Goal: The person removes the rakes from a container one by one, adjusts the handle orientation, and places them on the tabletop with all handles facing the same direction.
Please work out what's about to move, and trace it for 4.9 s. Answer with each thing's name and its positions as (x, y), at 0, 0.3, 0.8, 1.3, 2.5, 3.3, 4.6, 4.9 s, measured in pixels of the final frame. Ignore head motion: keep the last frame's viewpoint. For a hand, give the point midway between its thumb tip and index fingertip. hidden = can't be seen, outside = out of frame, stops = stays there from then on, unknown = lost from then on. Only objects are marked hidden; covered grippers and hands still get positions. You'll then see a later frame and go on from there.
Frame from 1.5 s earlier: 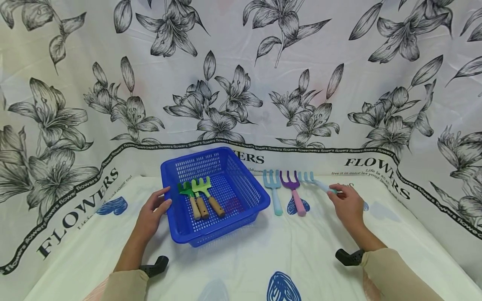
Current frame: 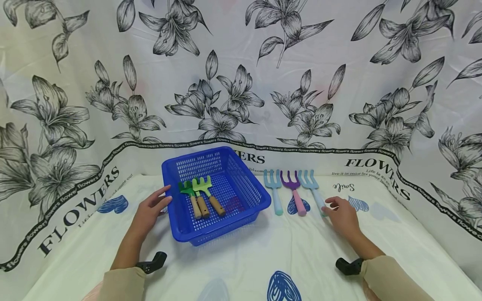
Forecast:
right hand: (321, 206) (318, 199) (298, 185) (271, 179) (225, 180) (204, 195) (204, 213) (205, 204)

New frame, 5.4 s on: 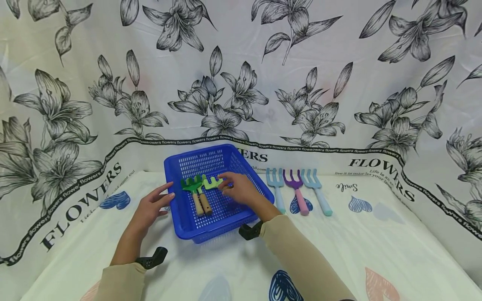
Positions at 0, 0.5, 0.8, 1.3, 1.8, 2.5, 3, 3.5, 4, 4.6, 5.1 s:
lime green rake with wooden handle: (222, 182) (223, 184) (223, 184) (224, 177) (229, 166) (263, 161) (287, 167) (307, 176) (323, 184) (334, 187) (340, 188)
right hand: (214, 185) (218, 185) (218, 183) (224, 173) (238, 163) (274, 166) (297, 172) (316, 180) (330, 189) (342, 191) (348, 192)

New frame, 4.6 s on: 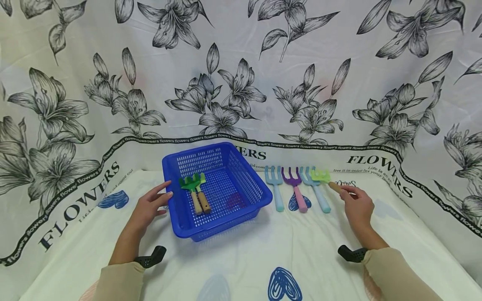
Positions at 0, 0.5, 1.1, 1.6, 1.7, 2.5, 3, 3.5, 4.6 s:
right hand: (340, 188) (346, 189) (341, 199) (341, 200) (341, 200) (329, 181) (309, 175) (283, 174) (229, 183)

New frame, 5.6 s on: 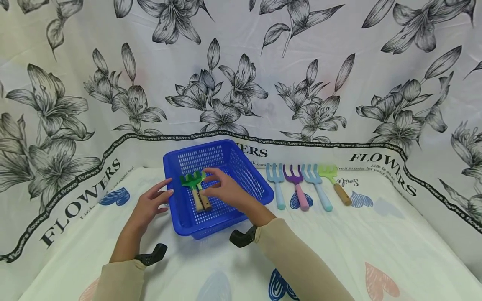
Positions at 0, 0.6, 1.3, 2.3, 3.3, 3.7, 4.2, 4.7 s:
lime green rake with wooden handle: (201, 190) (201, 190) (201, 192) (203, 191) (212, 182) (220, 178) (222, 176) (225, 170)
right hand: (196, 181) (192, 191) (193, 206) (194, 210) (205, 185) (212, 180) (215, 178) (229, 169)

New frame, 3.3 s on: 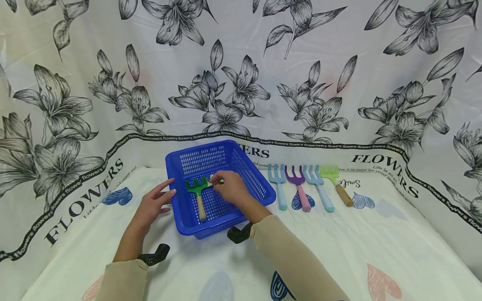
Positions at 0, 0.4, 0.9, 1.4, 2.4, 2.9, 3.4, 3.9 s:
lime green rake with wooden handle: (214, 182) (222, 178) (224, 177) (227, 170) (270, 158) (302, 170) (334, 178) (354, 184)
right hand: (207, 185) (214, 180) (217, 178) (231, 169) (283, 166) (314, 176) (346, 185) (366, 191)

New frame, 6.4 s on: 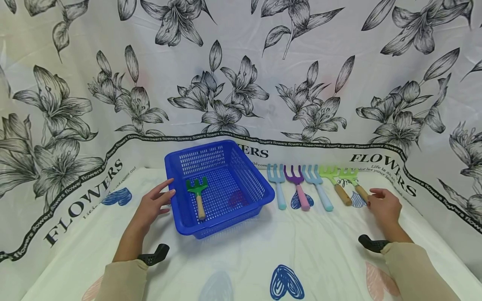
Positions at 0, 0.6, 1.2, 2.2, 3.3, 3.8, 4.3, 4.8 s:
right hand: (368, 195) (340, 178) (309, 172) (264, 177) (221, 184) (203, 186) (194, 192) (190, 199)

